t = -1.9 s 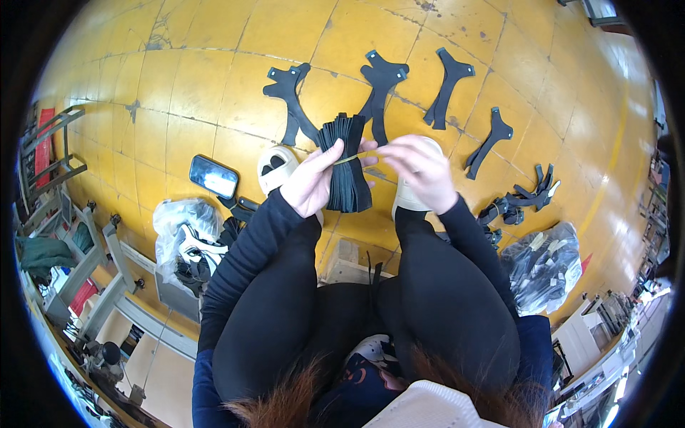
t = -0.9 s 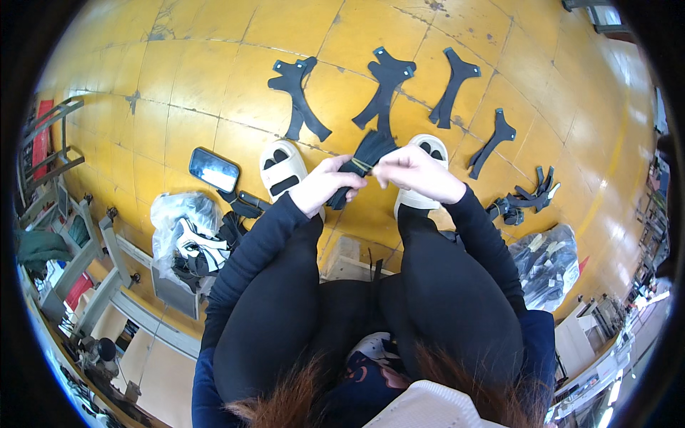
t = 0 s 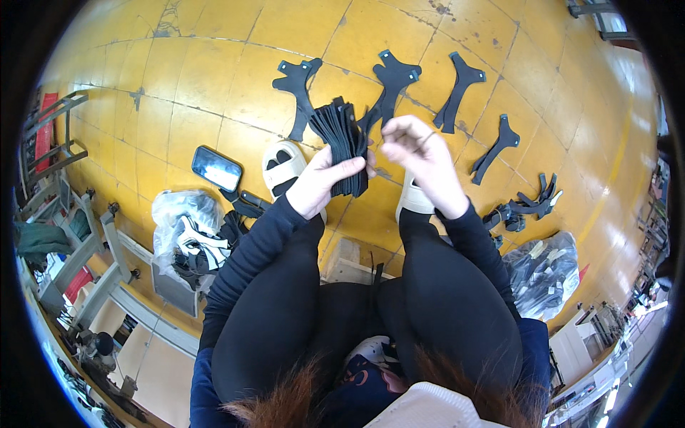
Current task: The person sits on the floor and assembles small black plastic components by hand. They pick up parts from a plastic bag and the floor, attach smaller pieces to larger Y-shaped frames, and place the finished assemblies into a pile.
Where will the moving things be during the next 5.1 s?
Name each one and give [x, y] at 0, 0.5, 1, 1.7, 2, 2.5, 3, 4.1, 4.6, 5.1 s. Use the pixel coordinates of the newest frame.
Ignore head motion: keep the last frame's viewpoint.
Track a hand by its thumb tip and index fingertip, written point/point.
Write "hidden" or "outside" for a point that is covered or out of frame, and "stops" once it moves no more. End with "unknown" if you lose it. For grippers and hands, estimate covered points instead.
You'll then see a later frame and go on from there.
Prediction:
bundle of black fabric strips: [345, 148] [343, 152] [340, 152] [339, 152] [358, 156] [360, 165] [374, 195] [369, 192] [371, 183] [371, 187]
yellow rubber band: [425, 139] [410, 139] [406, 140] [401, 143] [406, 142] [413, 139] [407, 138] [423, 142] [415, 139] [413, 139]
left hand: [358, 160]/[366, 147] [349, 162]/[363, 153] [344, 158]/[359, 152] [342, 156]/[357, 152] [368, 181]/[373, 172] [351, 166]/[371, 168] [369, 198]/[384, 184] [351, 168]/[368, 189] [349, 166]/[365, 189] [363, 183]/[372, 185]
right hand: [389, 147]/[391, 137] [369, 153]/[375, 148] [366, 152]/[370, 153] [365, 157]/[363, 151] [358, 161]/[362, 133] [387, 148]/[371, 135] [374, 156]/[363, 143] [388, 165]/[383, 152] [380, 160]/[376, 151] [379, 157]/[375, 150]

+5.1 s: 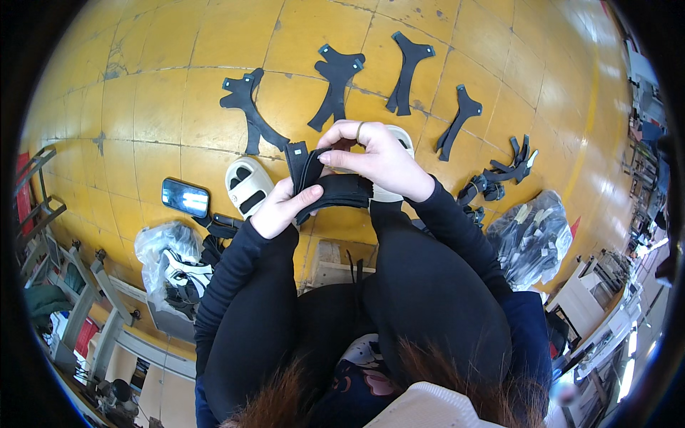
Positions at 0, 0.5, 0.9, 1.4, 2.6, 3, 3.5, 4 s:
bundle of black fabric strips: [326, 188] [327, 193] [332, 195] [337, 198] [326, 190] [323, 194] stops
yellow rubber band: [359, 132] [444, 80] [435, 68] [392, 102] hidden [367, 72] [368, 119] [365, 138]
black fabric strip: [314, 168] [390, 78] [404, 84] stops
black fabric strip: hidden hidden hidden hidden [342, 115] [340, 102] stops
left hand: [318, 186]/[329, 185] [323, 190]/[335, 178] [326, 193]/[337, 182] [333, 196]/[344, 186] [306, 175]/[331, 171] [299, 169]/[333, 177] [305, 175]/[331, 174] [301, 173]/[325, 170]
right hand: [326, 158]/[322, 150] [409, 74]/[405, 65] [415, 69]/[415, 65] [374, 108]/[365, 107] [350, 104]/[346, 101] [347, 81]/[350, 71] [336, 152]/[322, 137] [343, 190]/[325, 170]

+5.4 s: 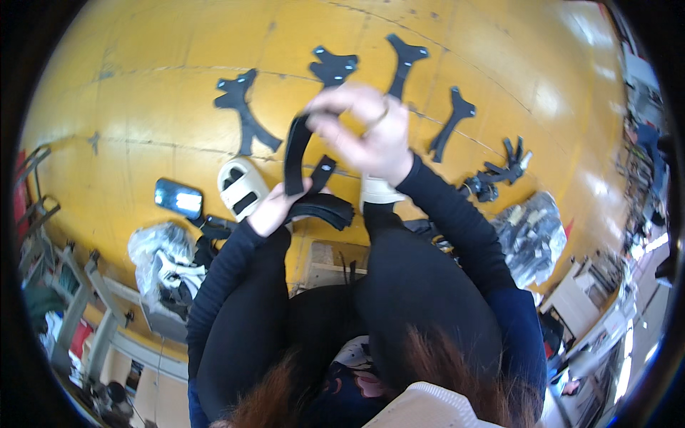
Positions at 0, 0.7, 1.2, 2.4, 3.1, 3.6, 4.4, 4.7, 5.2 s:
bundle of black fabric strips: [318, 204] [299, 202] [319, 185] [297, 128] [201, 333] [241, 298] [246, 245] [252, 235] [223, 253]
yellow rubber band: [380, 114] [354, 129] [342, 136] [388, 125] [219, 416] [235, 307] hidden hidden hidden
black fabric strip: [296, 148] [254, 130] [248, 127] stops
bundle of narrow black pieces: hidden hidden hidden hidden hidden [227, 356] [227, 356] [230, 337] [201, 339]
left hand: [303, 177]/[325, 186] [279, 173]/[304, 181] [300, 177]/[315, 168] [305, 159]/[316, 156] [218, 333]/[221, 285] [222, 295]/[241, 265] [252, 244]/[247, 247] [269, 234]/[240, 243] [234, 236]/[212, 245]
right hand: [317, 125]/[313, 113] [252, 115]/[254, 100] [313, 158]/[309, 155] [390, 129]/[381, 81] [219, 412]/[91, 362] [253, 336]/[225, 334] [280, 314]/[239, 320] [285, 316]/[245, 321] [293, 318]/[255, 318]

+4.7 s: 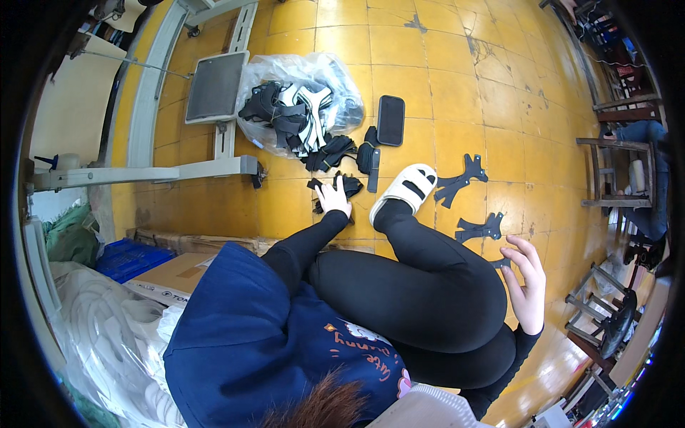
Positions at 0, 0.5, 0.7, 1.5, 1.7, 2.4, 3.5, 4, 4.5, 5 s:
bundle of black fabric strips: [345, 187] [321, 158] [325, 159] [342, 158] [305, 104] [295, 98] hidden hidden hidden hidden
bundle of narrow black pieces: [326, 199] [318, 162] [320, 162] [354, 175] [328, 119] hidden hidden hidden hidden hidden
banded bundle of black pieces: [331, 153] [343, 150] [343, 152] [346, 145] [311, 92] [290, 87] hidden hidden hidden hidden
small stack of black pieces: [368, 155] [368, 155] [368, 155] [368, 155] [368, 155] [372, 152] [291, 83] hidden hidden hidden
clear plastic bag of parts: [300, 104] [300, 104] [300, 104] [300, 104] [300, 104] [300, 104] [304, 100] [301, 99] [299, 104] [321, 101]
bundle of white Y-shaped pieces: [312, 116] [312, 116] [312, 116] [312, 116] [312, 116] [312, 116] [312, 116] [313, 110] [349, 105] [349, 105]
left hand: [350, 203]/[336, 177] [344, 170]/[331, 147] [342, 175]/[333, 153] [349, 174]/[332, 150] [320, 120]/[294, 102] [380, 158]/[358, 132] [290, 92]/[286, 77] [304, 133]/[305, 121] [327, 113]/[311, 97] [356, 120]/[365, 113]
right hand: [508, 269]/[505, 252] [502, 273]/[499, 255] [499, 276]/[496, 256] [497, 279]/[493, 258] [496, 279]/[492, 259] [492, 278]/[492, 256] [441, 192]/[436, 183] [351, 134]/[346, 128] [391, 165]/[389, 164] [350, 134]/[351, 131]

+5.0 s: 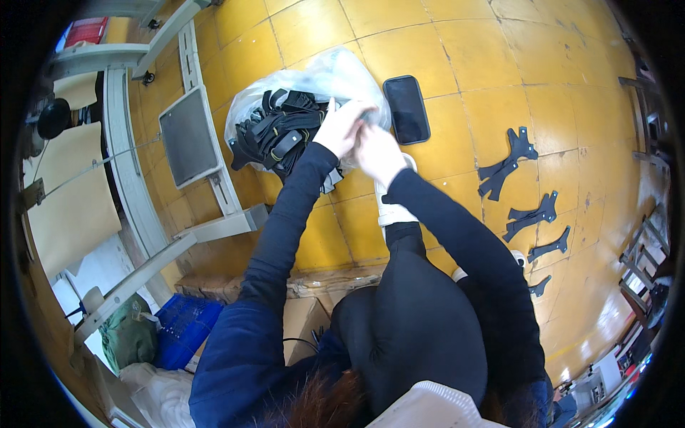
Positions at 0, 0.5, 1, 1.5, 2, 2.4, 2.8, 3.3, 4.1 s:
clear plastic bag of parts: [308, 116] [316, 119] [318, 125] [319, 117] [316, 114] [317, 109] [309, 105] [325, 115] [335, 130]
bunch of small black tabs: hidden hidden hidden hidden hidden hidden hidden [359, 147] [444, 182]
left hand: [360, 127]/[369, 115] [354, 127]/[351, 117] [370, 142]/[351, 131] [351, 131]/[345, 109] [364, 114]/[358, 100] [364, 105]/[358, 95] [354, 84]/[349, 78] [360, 127]/[356, 124] [441, 159]/[440, 165]
right hand: [359, 147]/[359, 142] [386, 130]/[384, 118] [389, 153]/[385, 143] [383, 123]/[376, 101] [395, 147]/[379, 123] [390, 143]/[381, 130] [378, 134]/[372, 132] [391, 154]/[385, 153] [451, 187]/[450, 174]

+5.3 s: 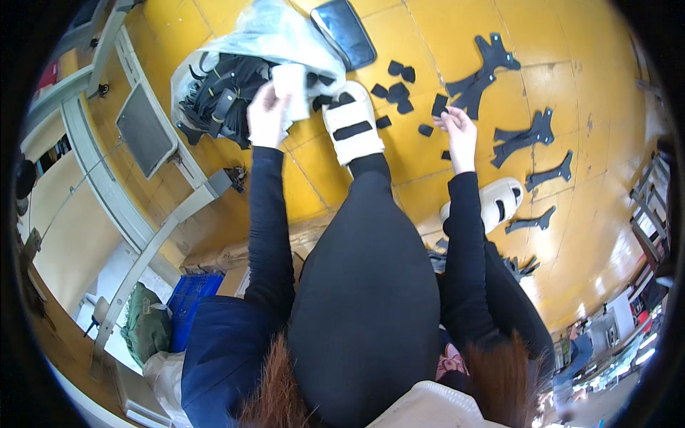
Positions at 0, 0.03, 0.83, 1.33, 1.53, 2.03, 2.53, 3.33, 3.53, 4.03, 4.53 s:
small white card: [290, 91] [279, 92] [286, 77] stops
small black tab: [438, 110] [437, 112] [377, 99] [373, 99] [357, 94] [359, 94] [380, 92] [409, 101] [409, 102] [366, 90] [345, 131]
small black tab: [425, 129] [425, 129] [407, 111] [425, 126] [426, 127] [397, 86] [395, 96] [403, 111] [400, 114] [410, 119] [414, 117]
left hand: [297, 96]/[291, 83] [281, 95]/[273, 83] [390, 108]/[393, 96] [374, 92]/[382, 92] [362, 90]/[369, 88] [362, 92]/[369, 86] [388, 91]/[388, 87] [406, 99]/[413, 98] [406, 100]/[412, 100] [365, 82]/[369, 81] [342, 117]/[349, 117]
right hand: [443, 115]/[443, 108] [442, 116]/[442, 110] [404, 114]/[409, 107] [422, 130]/[430, 119] [425, 130]/[432, 122] [399, 96]/[402, 87] [402, 97]/[401, 94] [417, 111]/[415, 103] [407, 115]/[411, 104] [413, 122]/[414, 116] [387, 125]/[383, 114]

